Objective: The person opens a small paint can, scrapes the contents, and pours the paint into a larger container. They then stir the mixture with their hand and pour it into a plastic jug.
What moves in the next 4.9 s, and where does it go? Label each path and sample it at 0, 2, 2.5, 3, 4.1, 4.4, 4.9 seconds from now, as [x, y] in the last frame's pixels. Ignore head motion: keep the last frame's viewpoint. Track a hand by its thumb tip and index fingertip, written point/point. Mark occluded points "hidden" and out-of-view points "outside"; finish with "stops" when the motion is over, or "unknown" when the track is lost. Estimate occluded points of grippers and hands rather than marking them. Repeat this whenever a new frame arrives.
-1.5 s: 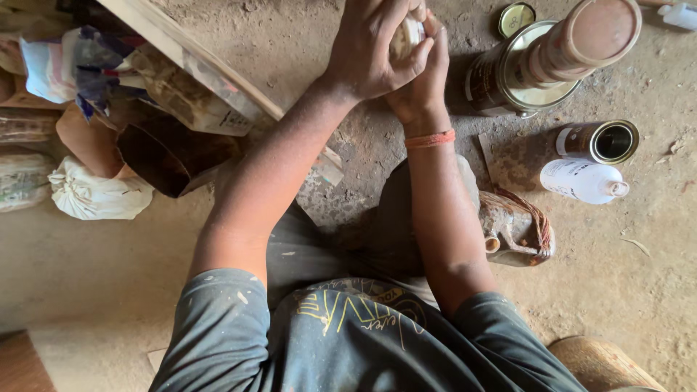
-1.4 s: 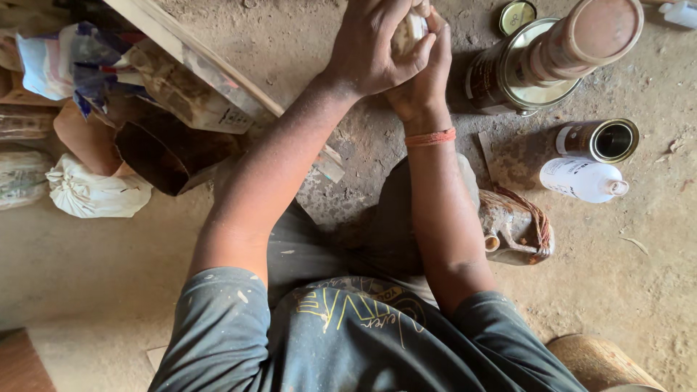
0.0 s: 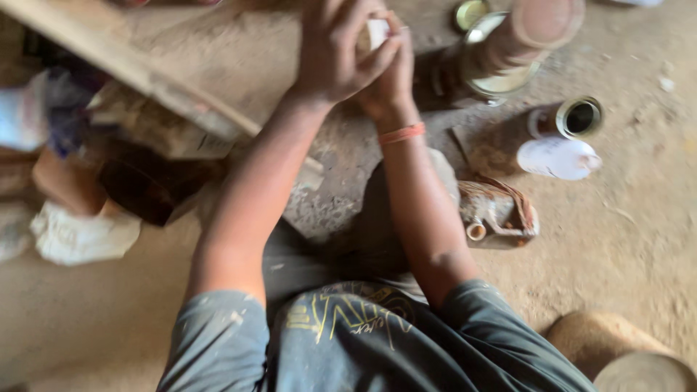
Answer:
small plastic tub of beige paint: [380, 34] [388, 38] [370, 33] [403, 34] [510, 95] stops
round lid with white underside: [365, 39] hidden [321, 14] outside [305, 23] [296, 9] [311, 19]
right hand: [396, 16]/[362, 17] [424, 18]/[384, 7] [417, 15]/[379, 2] [450, 31]/[420, 13] [570, 99]/[516, 68] [573, 103]/[517, 72] [563, 100]/[514, 70]

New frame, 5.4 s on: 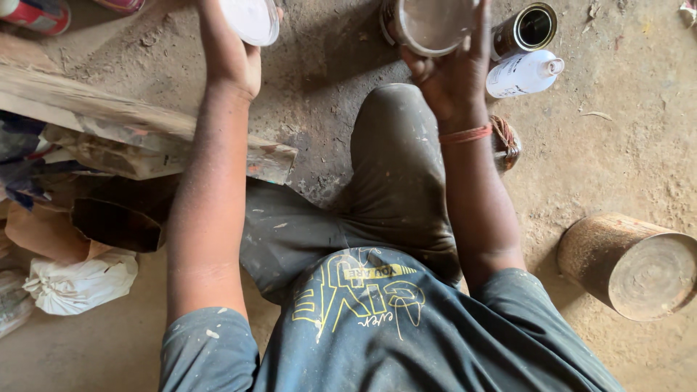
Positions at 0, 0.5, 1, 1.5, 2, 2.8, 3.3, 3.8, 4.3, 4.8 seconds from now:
small plastic tub of beige paint: [436, 21] [355, 49] [352, 55] [334, 74] [338, 62] [330, 56] [339, 55] [348, 55] [335, 66] [326, 61]
round lid with white underside: [251, 15] [335, 45] [342, 61] [331, 88] [334, 83] [334, 78] [334, 74] [339, 74] [331, 86] [328, 80]
left hand: outside [363, 79]/outside [358, 91]/[362, 15] [334, 17]/[324, 34] [340, 20]/[324, 49] [342, 33]/[322, 36] [335, 19]/[315, 18] [340, 21]/[326, 34] [336, 27]/[321, 45] [336, 33]/[311, 53]
right hand: [491, 1]/outside [386, 29]/[348, 22] [360, 46]/[338, 31] [348, 49]/[330, 44] [359, 25]/[346, 50] [356, 18]/[340, 36] [376, 13]/[345, 36] [390, 20]/[349, 33] [354, 24]/[342, 33] [358, 16]/[341, 40]

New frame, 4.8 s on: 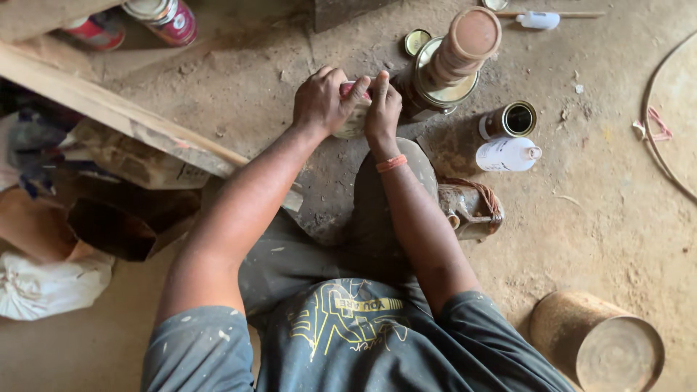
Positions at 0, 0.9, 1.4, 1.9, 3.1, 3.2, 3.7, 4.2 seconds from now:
small white paint tub with salmon lid: [473, 38] [473, 38] hidden hidden [399, 28] [397, 17] [382, 13] [379, 8]
left hand: [366, 83]/[339, 95] [314, 64]/[276, 42] [326, 82]/[302, 61] [352, 88]/[336, 69] outside outside outside [369, 12]/outside

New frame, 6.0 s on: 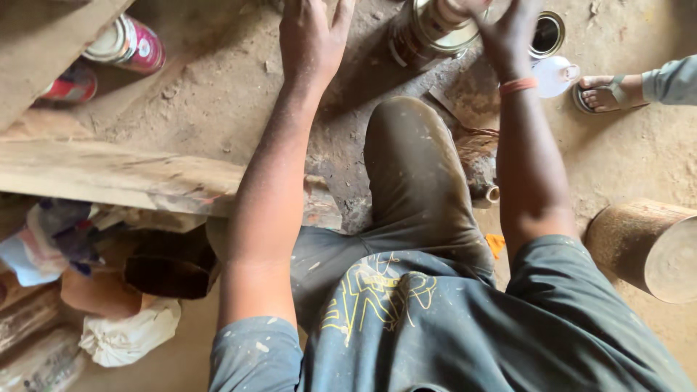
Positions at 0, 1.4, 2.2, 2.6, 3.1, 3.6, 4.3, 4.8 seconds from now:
small Royale tub of pink paint: [460, 7] [377, 26] [345, 23] outside [351, 34] [343, 63] stops
dusty pink round lid: hidden hidden hidden outside [347, 25] [344, 65] stops
right hand: [471, 14]/outside [430, 18]/[373, 4] [384, 37]/outside [353, 30]/outside [383, 30]/[359, 11] [370, 33]/[340, 38] [370, 30]/[337, 39] [375, 33]/[342, 38]

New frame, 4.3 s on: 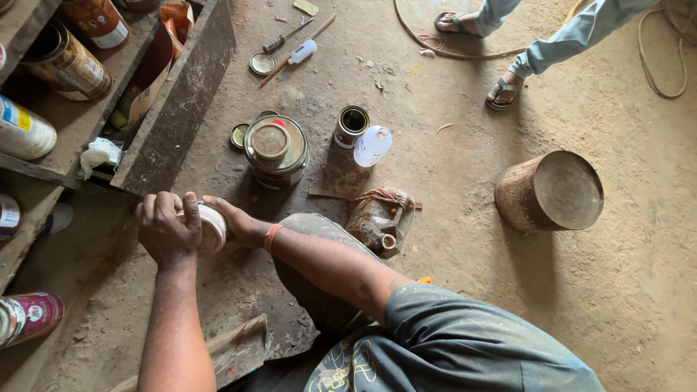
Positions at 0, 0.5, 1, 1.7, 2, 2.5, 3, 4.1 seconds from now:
small Royale tub of pink paint: [207, 228] [207, 230] [213, 232] [219, 227] [219, 224] [228, 201] [225, 192] [213, 203]
dusty pink round lid: [202, 231] [199, 232] [208, 234] [213, 229] [210, 227] [216, 206] [198, 211] [210, 208]
left hand: [192, 191]/[179, 210] [206, 203]/[180, 212] [200, 196]/[184, 211] [198, 197]/[187, 210] [194, 196]/[188, 208] [248, 207]/[208, 179] [221, 201]/[183, 184] [207, 188]/[187, 190]
right hand: [210, 196]/[194, 218] [213, 197]/[195, 215] [216, 198]/[195, 220] [222, 195]/[195, 214] [225, 195]/[196, 215] [241, 183]/[213, 194] [241, 174]/[214, 183] [218, 181]/[192, 201]

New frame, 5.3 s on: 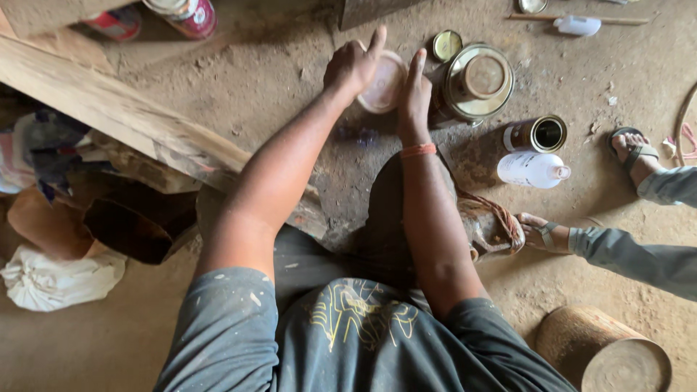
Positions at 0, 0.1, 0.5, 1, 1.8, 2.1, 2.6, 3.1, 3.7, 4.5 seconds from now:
small Royale tub of pink paint: [382, 84] [382, 82] [385, 86] [375, 29] hidden hidden hidden hidden hidden hidden
dusty pink round lid: [381, 82] [381, 80] [382, 85] [390, 22] hidden hidden hidden hidden hidden hidden
small paint tub with tan lid: [484, 76] [484, 76] [484, 76] [484, 76] [484, 76] [484, 76] [484, 76] [484, 61] [454, 39] [402, 42]
left hand: [383, 28]/[365, 66] [381, 25]/[363, 62] [384, 33]/[367, 73] [359, 1]/[348, 18] outside outside outside/[338, 3] [373, 36]/outside [378, 37]/outside [418, 70]/outside
right hand: [424, 51]/[395, 75] [423, 51]/[398, 82] [413, 53]/[398, 90] [361, 77]/[393, 33] [330, 37]/outside [249, 58]/[265, 18] [357, 65]/[378, 36] [467, 64]/[504, 43] [498, 68]/outside [436, 28]/[404, 11]

